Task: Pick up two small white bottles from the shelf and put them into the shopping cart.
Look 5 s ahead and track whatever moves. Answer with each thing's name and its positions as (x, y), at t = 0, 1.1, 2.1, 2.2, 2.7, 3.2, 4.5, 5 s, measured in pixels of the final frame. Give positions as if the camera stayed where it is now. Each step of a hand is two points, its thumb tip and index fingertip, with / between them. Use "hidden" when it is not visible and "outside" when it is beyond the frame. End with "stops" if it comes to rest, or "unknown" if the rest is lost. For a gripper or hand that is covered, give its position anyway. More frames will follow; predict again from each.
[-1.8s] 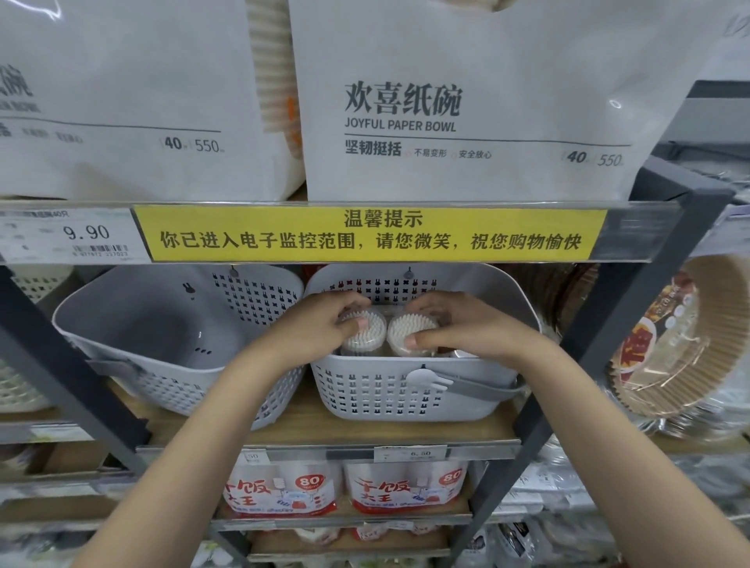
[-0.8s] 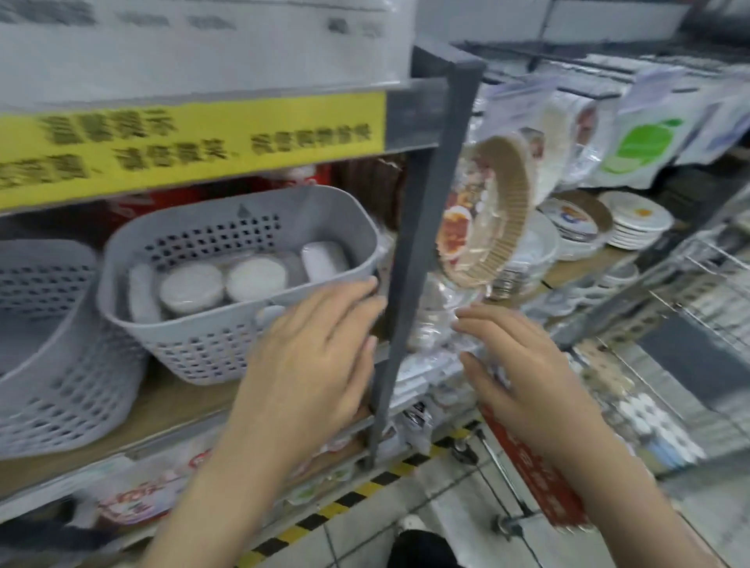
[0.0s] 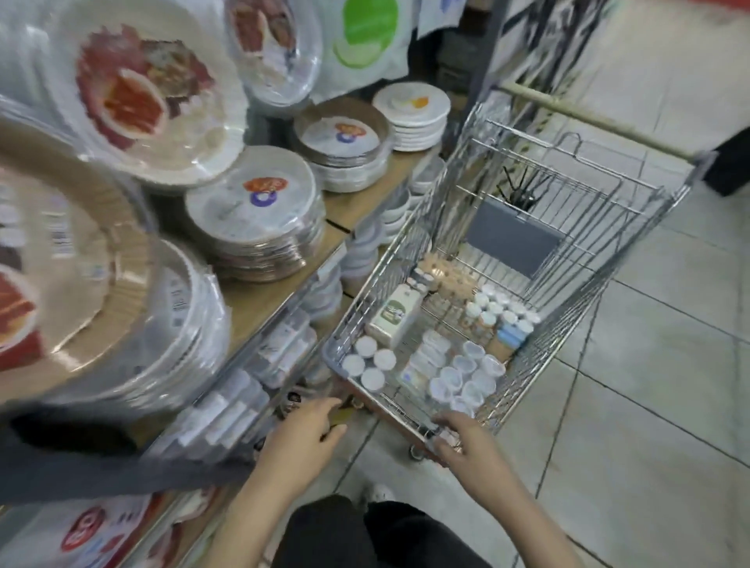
round clear cotton swab jar: (373, 379) hidden (400, 331) (395, 321) (269, 394) outside hidden outside
round clear cotton swab jar: (384, 360) (383, 353) (428, 321) (428, 307) (341, 370) outside outside outside
left hand: (347, 413)/(346, 385) (376, 379)/(373, 365) (408, 344)/(395, 313) (406, 337)/(391, 305) (287, 393)/(256, 349) outside unknown
right hand: (432, 436)/(426, 413) (389, 371)/(387, 345) (422, 345)/(434, 314) (420, 334)/(434, 303) (348, 396)/(345, 338) outside/(7, 511) outside outside

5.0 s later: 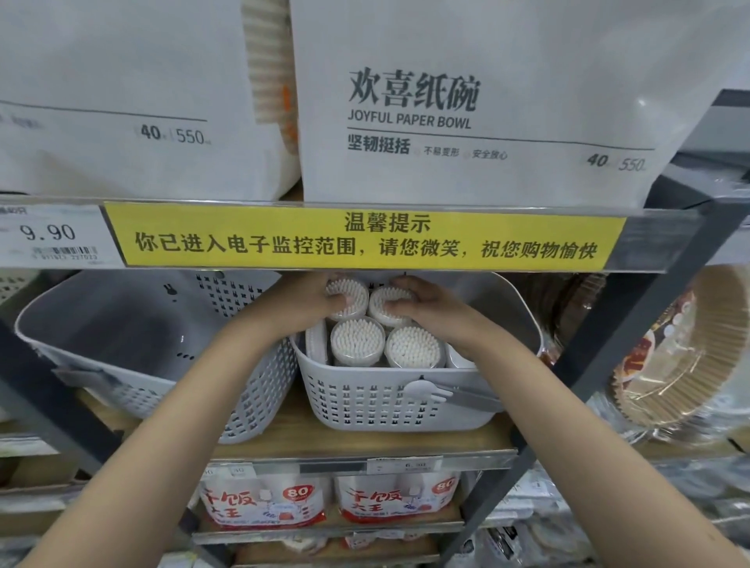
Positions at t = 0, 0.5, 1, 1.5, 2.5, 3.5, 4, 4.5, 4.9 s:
round clear cotton swab jar: outside outside outside outside outside (640, 567) outside outside outside
left hand: (350, 298)/(352, 268) (342, 290)/(348, 252) (551, 470)/(564, 426) outside outside outside/(630, 554) outside/(626, 555) outside/(664, 564) outside
right hand: (381, 304)/(384, 282) (405, 289)/(406, 280) (658, 534)/(644, 487) outside outside outside/(667, 555) outside outside outside

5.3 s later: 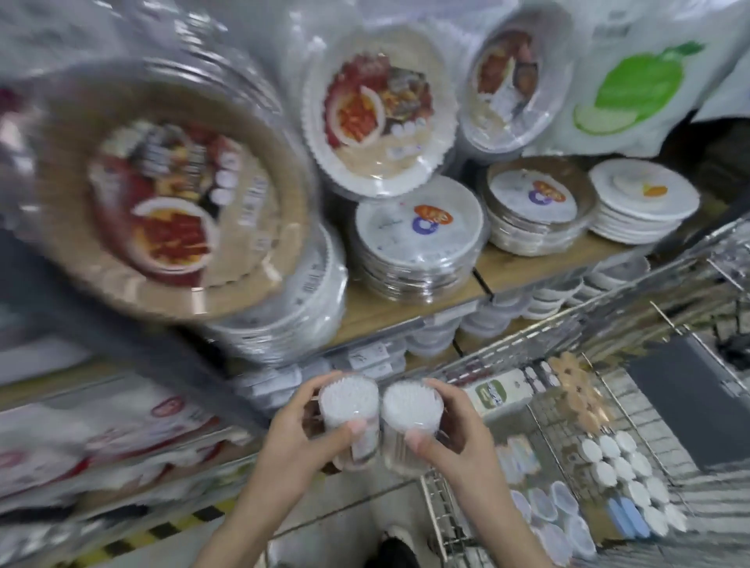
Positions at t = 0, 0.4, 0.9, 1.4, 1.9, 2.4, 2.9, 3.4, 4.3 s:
round clear cotton swab jar: (349, 419) outside outside outside outside outside outside outside hidden
round clear cotton swab jar: (410, 425) (76, 521) outside outside outside outside outside hidden hidden
left hand: (366, 433)/(353, 383) outside outside outside outside outside outside outside (351, 502)/(376, 468)
right hand: (408, 448)/(416, 393) (34, 554)/(102, 450) outside outside outside outside outside outside outside

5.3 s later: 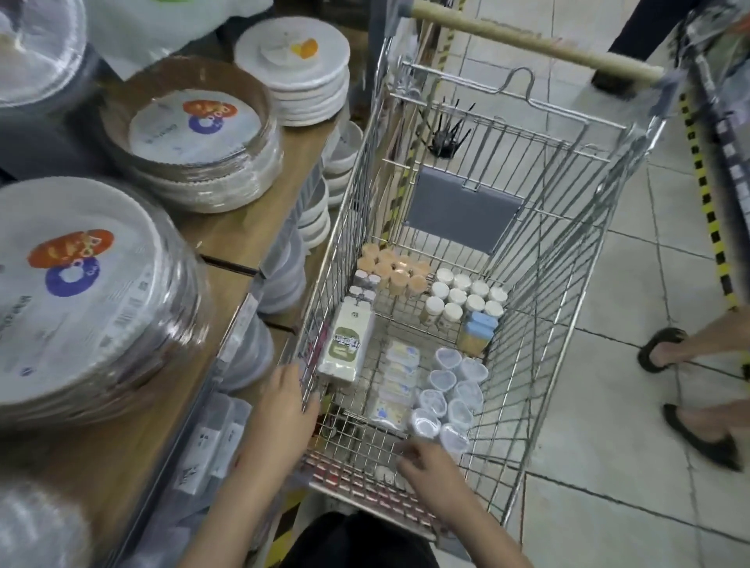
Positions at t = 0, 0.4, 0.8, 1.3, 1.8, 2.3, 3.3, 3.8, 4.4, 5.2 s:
clear pack with green label: (347, 340) (347, 340) (347, 341) (346, 344) (366, 351) (396, 359) (420, 358) (428, 359) (438, 394) outside
clear pack with green label: hidden hidden hidden hidden (346, 329) (346, 329) (354, 349) (362, 347) (350, 354) hidden
left hand: (320, 384)/(301, 348) (318, 349)/(295, 326) (311, 351)/(299, 337) (307, 354)/(298, 340) (305, 354)/(296, 342) (358, 367)/(363, 345) (368, 373)/(338, 366) (378, 365)/(356, 372) (366, 385)/(318, 370) unknown
right hand: (392, 452)/(393, 440) (354, 376)/(369, 370) (326, 355)/(354, 361) (334, 362)/(352, 369) (358, 372)/(371, 374) (389, 379)/(400, 379) (416, 379)/(420, 377) (423, 377)/(425, 377) (426, 429)/(438, 416) outside

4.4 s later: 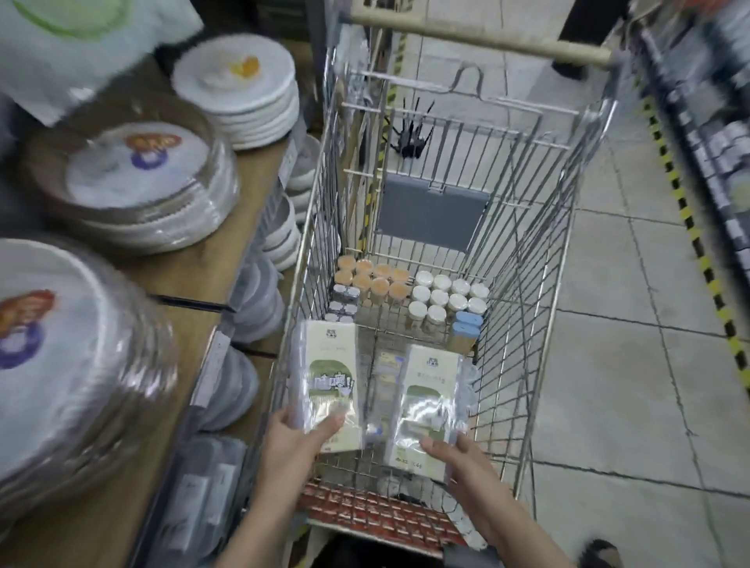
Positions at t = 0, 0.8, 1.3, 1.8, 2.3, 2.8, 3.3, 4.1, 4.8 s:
clear pack with green label: (427, 410) outside hidden hidden hidden hidden hidden hidden hidden
right hand: (417, 451)/(430, 431) outside unknown

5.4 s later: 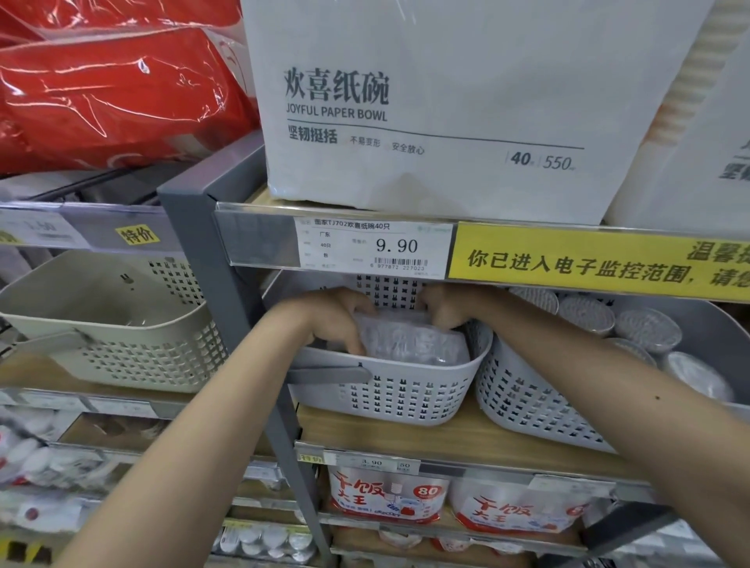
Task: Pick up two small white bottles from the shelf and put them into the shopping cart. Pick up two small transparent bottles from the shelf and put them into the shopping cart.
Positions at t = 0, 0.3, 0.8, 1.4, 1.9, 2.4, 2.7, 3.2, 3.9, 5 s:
clear pack with green label: (404, 319) (394, 322) (385, 325) (384, 325) (401, 329) (401, 329) hidden hidden hidden hidden
clear pack with green label: (408, 343) (404, 350) (393, 353) (390, 353) (398, 352) (398, 352) hidden hidden hidden hidden
left hand: (364, 359)/(377, 311) (360, 360)/(369, 333) (360, 358)/(339, 342) (357, 356)/(344, 340) (379, 311)/(380, 286) outside outside outside outside outside
right hand: (431, 323)/(428, 316) (423, 337)/(419, 319) (402, 352)/(404, 312) (406, 353)/(404, 322) (444, 324)/(434, 289) outside outside outside outside outside

